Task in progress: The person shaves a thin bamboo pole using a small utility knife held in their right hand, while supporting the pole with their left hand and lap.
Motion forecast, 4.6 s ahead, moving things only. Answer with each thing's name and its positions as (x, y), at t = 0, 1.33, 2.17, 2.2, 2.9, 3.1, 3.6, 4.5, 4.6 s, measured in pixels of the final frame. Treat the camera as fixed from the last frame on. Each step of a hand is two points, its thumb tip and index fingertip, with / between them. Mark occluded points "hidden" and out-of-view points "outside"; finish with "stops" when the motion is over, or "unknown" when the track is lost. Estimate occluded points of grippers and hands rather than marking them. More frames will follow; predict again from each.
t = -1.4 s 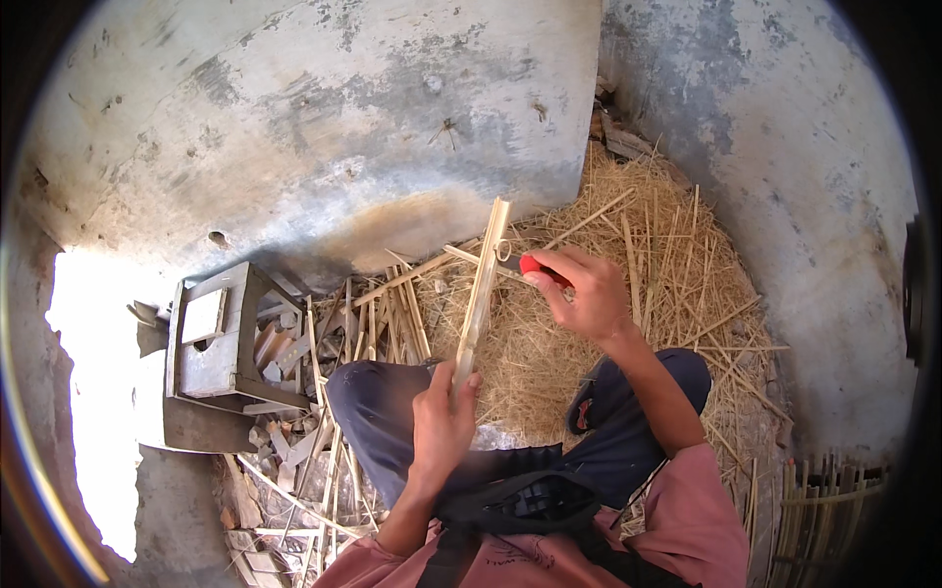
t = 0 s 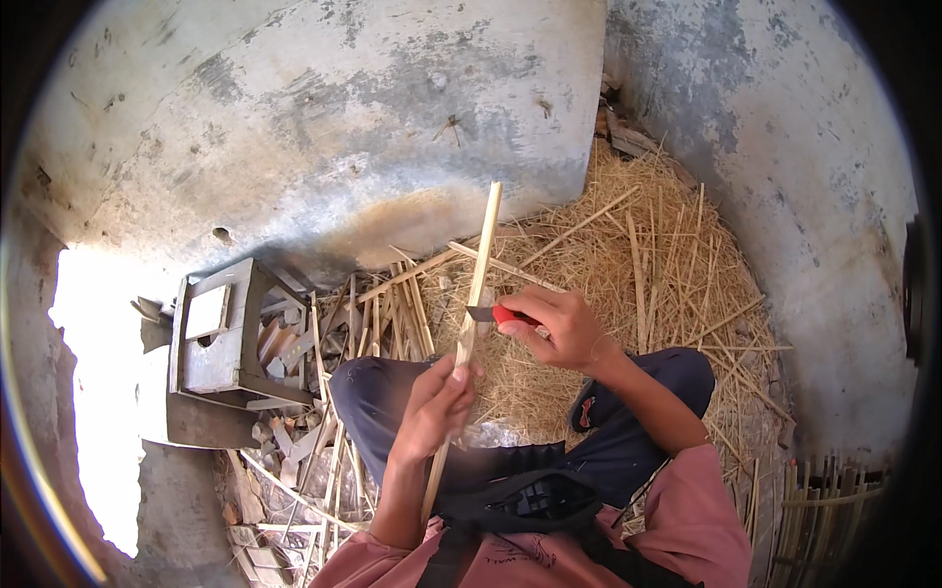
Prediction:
long flat bamboo strip: (465, 341) (473, 357) (474, 368) (474, 368) (470, 352) (467, 344) (467, 337) (462, 327) (461, 327)
red utility knife: (508, 315) (539, 262) (561, 266) (560, 266) (525, 294) (508, 313) (510, 309) (496, 337) (496, 338)
left hand: (462, 364)/(478, 373) (472, 380)/(483, 389) (479, 388)/(472, 383) (479, 387)/(472, 382) (475, 364)/(467, 357) (472, 358)/(466, 352) (463, 356)/(469, 343) (471, 361)/(462, 349) (472, 361)/(460, 350)
right hand: (501, 327)/(501, 304) (527, 270)/(531, 253) (560, 276)/(562, 264) (557, 277)/(560, 264) (521, 304)/(525, 291) (501, 325)/(513, 314) (502, 322)/(513, 311) (490, 351)/(499, 334) (489, 353)/(498, 335)

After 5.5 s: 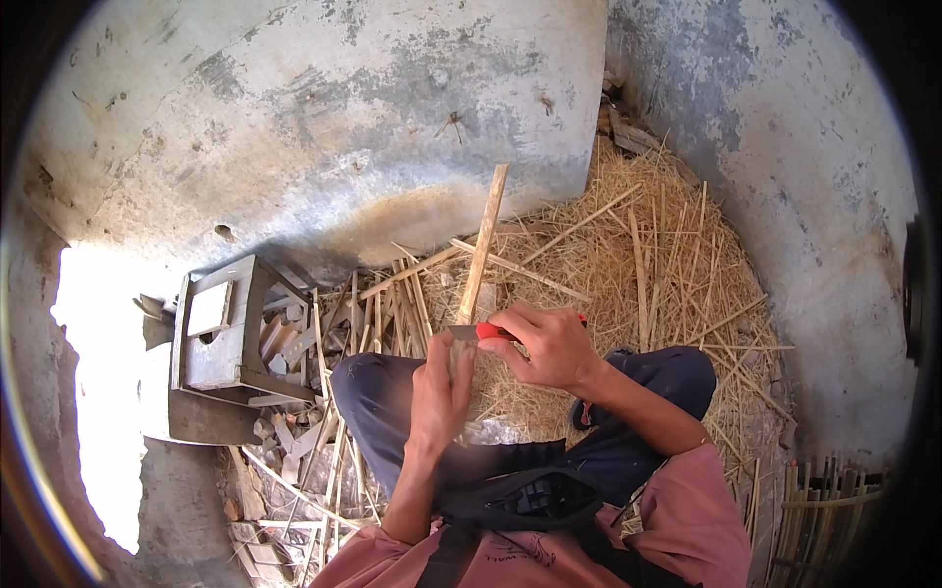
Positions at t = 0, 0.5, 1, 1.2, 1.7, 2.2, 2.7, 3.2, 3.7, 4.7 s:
long flat bamboo strip: (464, 318) (469, 339) (463, 321) (465, 322) (464, 331) (475, 347) (458, 354) (464, 343) (463, 341) (471, 351)
red utility knife: (492, 332) (546, 254) (495, 327) (495, 327) (498, 316) (529, 258) (598, 214) (498, 316) (492, 322) (510, 273)
left hand: (471, 352)/(456, 340) (472, 366)/(473, 371) (465, 355)/(464, 365) (470, 355)/(460, 361) (471, 355)/(459, 357) (477, 373)/(467, 375) (459, 374)/(462, 389) (463, 357)/(475, 378) (464, 354)/(477, 367) (469, 362)/(475, 378)
right hand: (485, 346)/(495, 330) (544, 259)/(546, 254) (488, 342)/(497, 322) (488, 340)/(496, 322) (489, 330)/(498, 315) (523, 264)/(527, 257) (592, 214)/(597, 216) (494, 325)/(506, 312) (486, 335)/(497, 324) (506, 283)/(516, 274)

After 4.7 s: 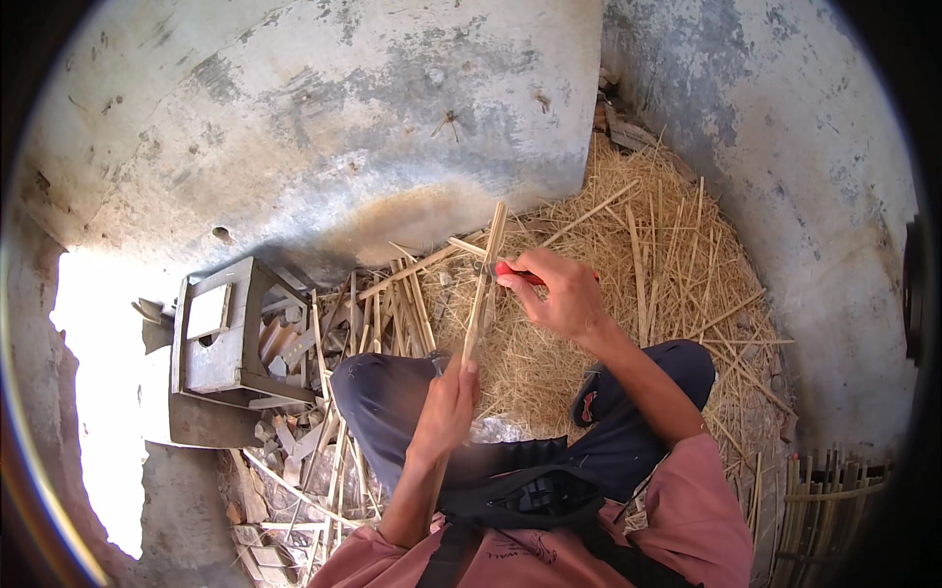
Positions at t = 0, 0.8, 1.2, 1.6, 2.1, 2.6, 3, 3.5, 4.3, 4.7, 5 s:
long flat bamboo strip: (471, 350) (445, 354) (459, 343) (462, 341) (464, 341) (472, 361) (447, 376) (460, 356) (455, 341) stops
red utility knife: (509, 270) (566, 219) (497, 308) (491, 318) (493, 314) (517, 260) (608, 199) (562, 229) (491, 322) stops
left hand: (470, 361)/(476, 377) (438, 367)/(450, 394) (451, 354)/(463, 384) (456, 350)/(464, 381) (460, 352)/(468, 382) (469, 374)/(475, 404) (446, 385)/(453, 412) (443, 374)/(454, 408) (450, 352)/(466, 380) stops
right hand: (505, 281)/(515, 272) (560, 225)/(564, 219) (493, 320)/(503, 303) (486, 331)/(497, 318) (486, 328)/(496, 317) (513, 267)/(526, 260) (597, 195)/(606, 197) (554, 235)/(561, 222) (485, 335)/(497, 321) stops

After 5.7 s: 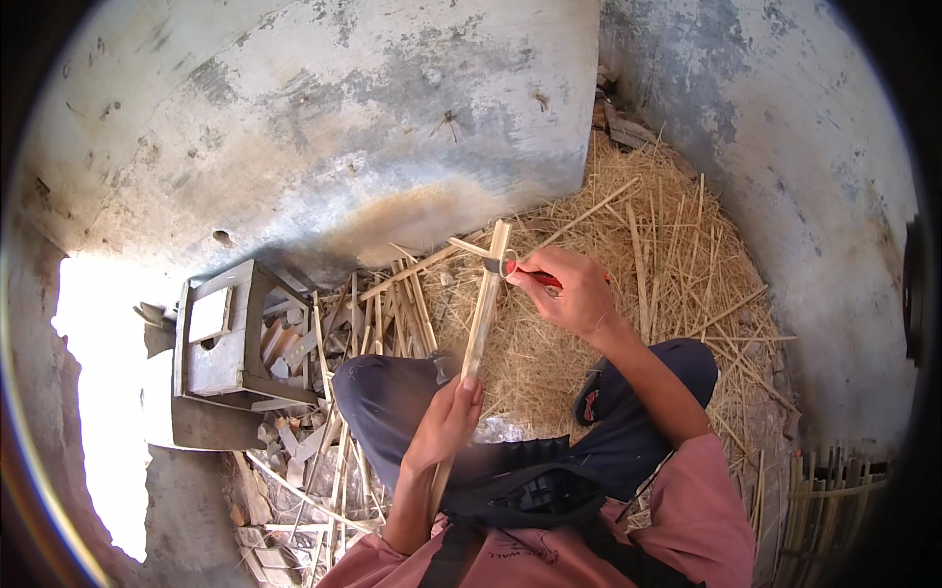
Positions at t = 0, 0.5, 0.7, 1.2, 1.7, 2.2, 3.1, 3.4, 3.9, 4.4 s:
long flat bamboo strip: (471, 362) (460, 377) (460, 368) (473, 353) (472, 350) (469, 340) (467, 329) stops
red utility knife: (517, 269) (601, 206) (576, 231) (527, 274) (519, 289) (509, 306) (496, 330) (494, 332) (494, 324) (494, 321)
left hand: (470, 375)/(477, 403) (457, 394)/(466, 419) (454, 387)/(466, 409) (467, 373)/(476, 398) (467, 368)/(477, 392) (456, 354)/(481, 377) (467, 353)/(478, 358) (466, 353)/(479, 357) (466, 349)/(471, 365) (465, 350)/(468, 366)
right hand: (514, 277)/(527, 270) (589, 203)/(596, 204) (567, 233)/(575, 225) (521, 286)/(527, 270) (513, 301)/(518, 284) (500, 320)/(507, 304) (499, 345)/(493, 322) (498, 345)/(490, 322) (496, 337)/(491, 315) (497, 334)/(491, 314)

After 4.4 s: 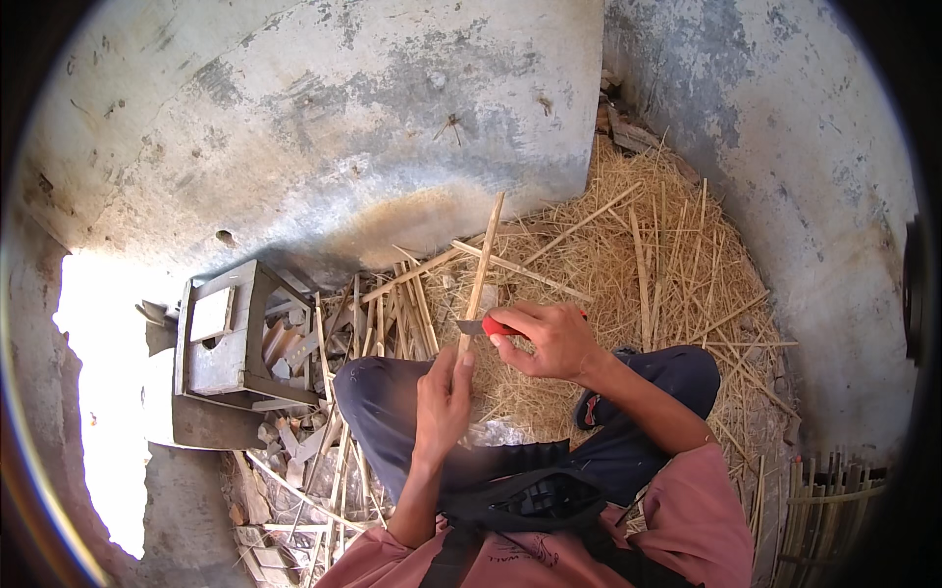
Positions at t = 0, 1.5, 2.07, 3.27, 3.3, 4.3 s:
long flat bamboo strip: (468, 331) (467, 352) (463, 346) (467, 347) (467, 347) (478, 379)
red utility knife: (496, 326) (556, 245) (493, 331) (496, 328) (496, 328) (550, 237)
left hand: (466, 355)/(470, 370) (458, 364)/(482, 389) (455, 360)/(477, 381) (461, 357)/(473, 385) (461, 357)/(472, 385) (473, 381)/(478, 404)
right hand: (498, 339)/(493, 319) (554, 255)/(555, 241) (494, 342)/(497, 329) (497, 339)/(495, 329) (497, 339)/(494, 329) (549, 250)/(551, 247)

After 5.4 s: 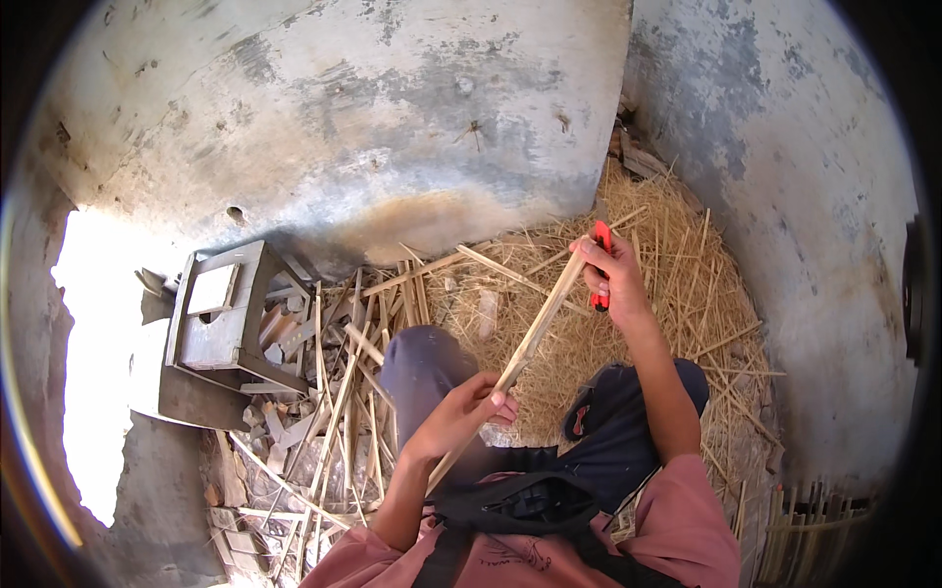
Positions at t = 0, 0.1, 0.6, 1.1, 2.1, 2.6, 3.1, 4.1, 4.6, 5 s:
long flat bamboo strip: (512, 370) (516, 368) (514, 397) (530, 382) (527, 379) (528, 380) (528, 378) (515, 383) (538, 365) (516, 345)
red utility knife: (602, 254) (606, 253) (626, 253) (625, 256) (613, 253) (614, 254) (613, 255) (616, 257) (636, 261) (644, 259)
left hand: (500, 392)/(513, 384) (500, 401)/(507, 382) (397, 384)/(391, 384) (445, 435)/(418, 431) (424, 439)/(409, 441) (443, 442)/(421, 437) (444, 432)/(417, 420) (422, 356)/(417, 352) (516, 382)/(533, 381) (517, 372)/(519, 367)
right hand: (581, 242)/(571, 249) (587, 241)/(576, 246) (615, 239)/(602, 246) (609, 240)/(595, 248) (600, 239)/(588, 250) (602, 240)/(589, 251) (600, 242)/(588, 253) (595, 242)/(587, 249) (618, 245)/(601, 243) (630, 266)/(636, 239)

